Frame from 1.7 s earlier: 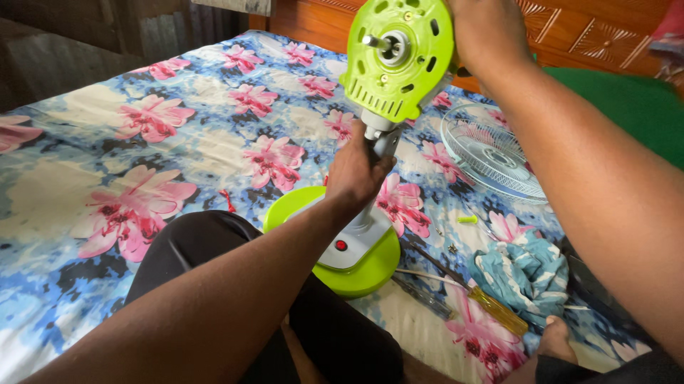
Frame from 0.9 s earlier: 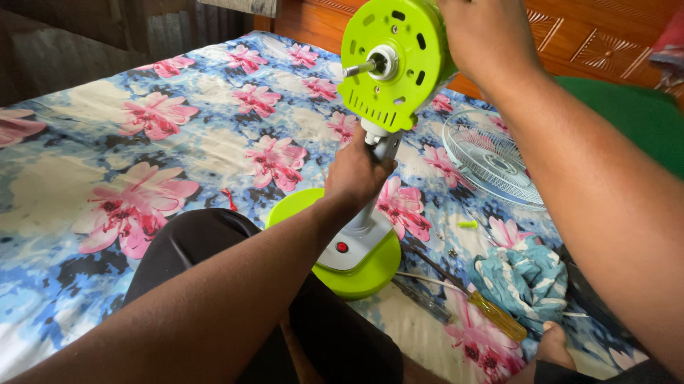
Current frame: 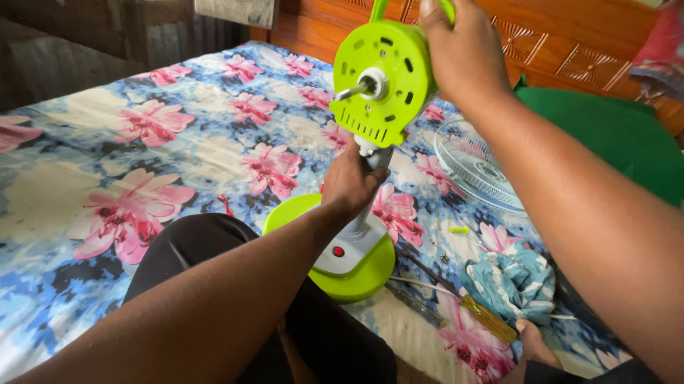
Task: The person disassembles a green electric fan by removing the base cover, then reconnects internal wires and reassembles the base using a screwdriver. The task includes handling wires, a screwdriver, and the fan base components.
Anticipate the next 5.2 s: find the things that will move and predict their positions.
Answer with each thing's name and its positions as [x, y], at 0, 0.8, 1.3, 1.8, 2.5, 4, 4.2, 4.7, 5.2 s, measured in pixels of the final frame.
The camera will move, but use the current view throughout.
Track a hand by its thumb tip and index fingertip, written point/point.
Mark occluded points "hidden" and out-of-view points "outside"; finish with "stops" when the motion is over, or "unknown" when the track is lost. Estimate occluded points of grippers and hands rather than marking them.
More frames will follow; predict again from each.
green electric fan body: [367, 173] [385, 168] [372, 173] [375, 172] [373, 175] [376, 171] [375, 174] [360, 134] [353, 138]
left hand: [384, 172]/[364, 140] [392, 177]/[371, 131] [386, 154]/[373, 138] [367, 141]/[385, 150] [370, 147]/[386, 150] [397, 196]/[365, 166] [400, 196]/[367, 167] [401, 136]/[374, 120] [352, 101]/[395, 123]
right hand: [422, 2]/[430, 7] [466, 15]/[451, 29] [454, 14]/[442, 21] [454, 9]/[455, 12] [466, 8]/[462, 23] [485, 209]/[485, 208] [472, 244]/[467, 243] [456, 236]/[454, 237] [461, 204]/[432, 203]

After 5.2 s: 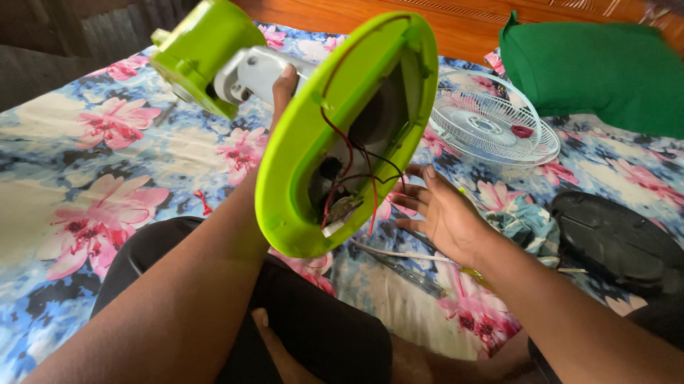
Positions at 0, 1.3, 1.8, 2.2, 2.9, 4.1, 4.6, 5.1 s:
green electric fan body: [310, 112] [318, 135] [324, 173] [324, 171] [334, 172] stops
black wire with red connector: [387, 174] [394, 198] [423, 203] [423, 211] [433, 194] [378, 220] [442, 236] [460, 245]
left hand: [291, 70]/[348, 89] [306, 116]/[325, 132] [300, 123]/[313, 138] [276, 134]/[284, 149] [439, 219]/[443, 236] [433, 243]/[425, 225] [453, 242]/[439, 245] [472, 248]/[468, 246]
right hand: [432, 169]/[405, 171] [428, 187]/[419, 196] [471, 181]/[456, 188] [472, 200]/[458, 198] [473, 187]/[468, 183] [446, 250]/[438, 252] [448, 223]/[444, 229] [451, 203]/[444, 209]

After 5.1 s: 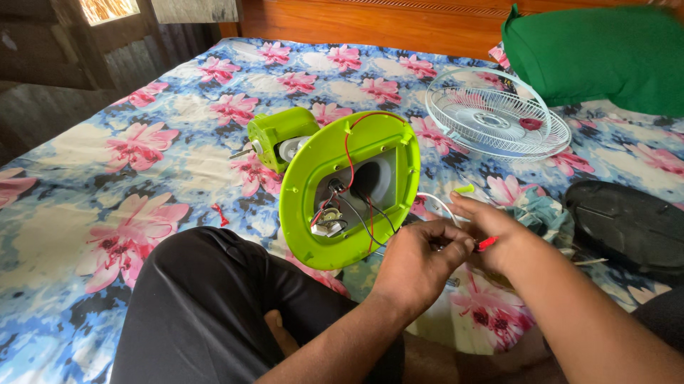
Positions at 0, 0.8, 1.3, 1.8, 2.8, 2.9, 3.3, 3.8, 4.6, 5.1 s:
black wire with red connector: [460, 243] [459, 217] [406, 241] [401, 203] [429, 220] [434, 219] [434, 216] [433, 220] [419, 219] [416, 225]
left hand: [471, 245]/[469, 244] [455, 217]/[461, 222] [486, 288]/[482, 298] [429, 232]/[430, 245] [423, 211]/[428, 212] [424, 211]/[419, 205] [429, 208]/[423, 194] [426, 212]/[425, 218] [411, 209]/[414, 219] [409, 220]/[407, 224]
right hand: [454, 201]/[448, 207] [497, 234]/[490, 237] [419, 230]/[414, 219] [425, 222]/[419, 229] [447, 203]/[437, 202] [444, 203]/[435, 204] [440, 205]/[427, 203] [435, 207]/[426, 217] [430, 208]/[418, 194] [423, 215]/[423, 214]

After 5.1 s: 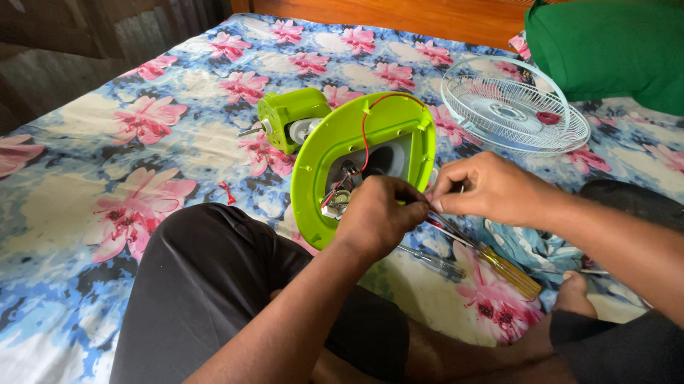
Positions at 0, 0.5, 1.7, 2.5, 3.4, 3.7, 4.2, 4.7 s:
left hand: [426, 207]/[423, 211] [422, 199]/[422, 205] [428, 200]/[427, 206] [429, 199]/[427, 205] [432, 213]/[427, 207] [429, 204]/[424, 202] [431, 201]/[420, 183] [430, 202]/[421, 185]
right hand: [440, 202]/[439, 202] [444, 204]/[433, 190] [447, 221]/[439, 210] [448, 203]/[445, 187] [441, 198]/[443, 212] [446, 204]/[441, 192] [452, 182]/[455, 200] [444, 202]/[434, 192]

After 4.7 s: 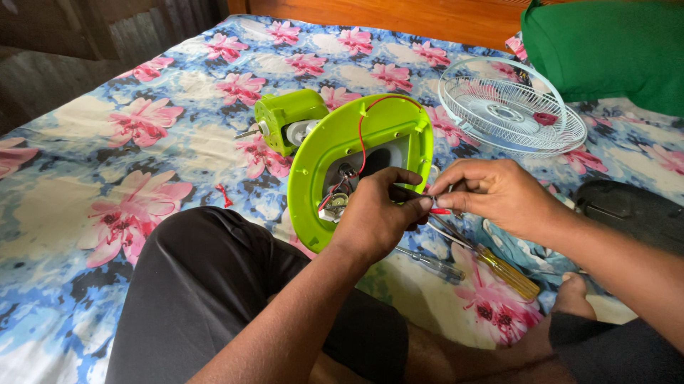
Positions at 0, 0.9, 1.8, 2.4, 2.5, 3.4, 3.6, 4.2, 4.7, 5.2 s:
black wire with red connector: [436, 207] [443, 218] [413, 232] [457, 200] stops
red wire: [361, 119] [361, 119] [365, 118] [373, 115] [379, 108] [413, 154] [415, 154] [423, 155] [420, 156] [417, 159]
left hand: [429, 203]/[420, 185] [409, 200]/[398, 218] [319, 118]/[336, 164] [380, 138]/[370, 157] [396, 137]/[380, 142] [417, 96]/[420, 93] [472, 164]/[460, 157] [425, 159]/[426, 165] [430, 173]/[428, 180] [433, 174]/[439, 184]
right hand: [443, 202]/[433, 192] [437, 194]/[429, 194] [380, 198]/[385, 190] [394, 165]/[396, 177] [402, 161]/[399, 167] [450, 159]/[449, 165] [455, 182]/[451, 181] [455, 171]/[450, 171] [458, 164]/[450, 166] [448, 172]/[443, 182]

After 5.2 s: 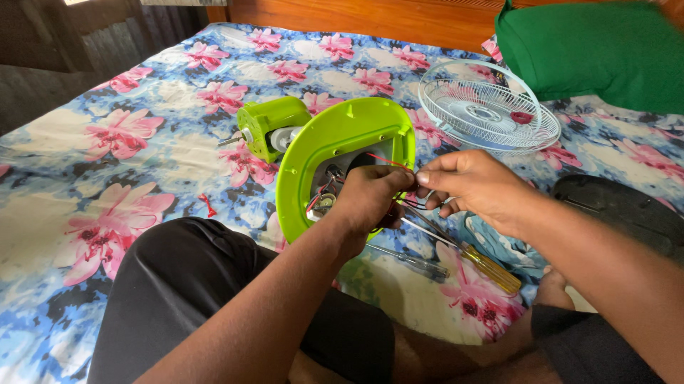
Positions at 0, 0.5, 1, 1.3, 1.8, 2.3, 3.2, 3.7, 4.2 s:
left hand: [408, 178]/[414, 188] [412, 181]/[412, 188] [405, 174]/[407, 183] [409, 182]/[409, 193] [403, 175]/[405, 187] [400, 170]/[403, 181] [398, 181]/[399, 191] [401, 177]/[402, 190] [398, 175]/[399, 185]
right hand: [423, 175]/[419, 185] [425, 180]/[432, 190] [422, 186]/[421, 175] [423, 183]/[417, 190] [425, 186]/[426, 174] [436, 164]/[441, 160] [409, 190]/[412, 182] [419, 177]/[425, 189] [419, 184]/[421, 187]

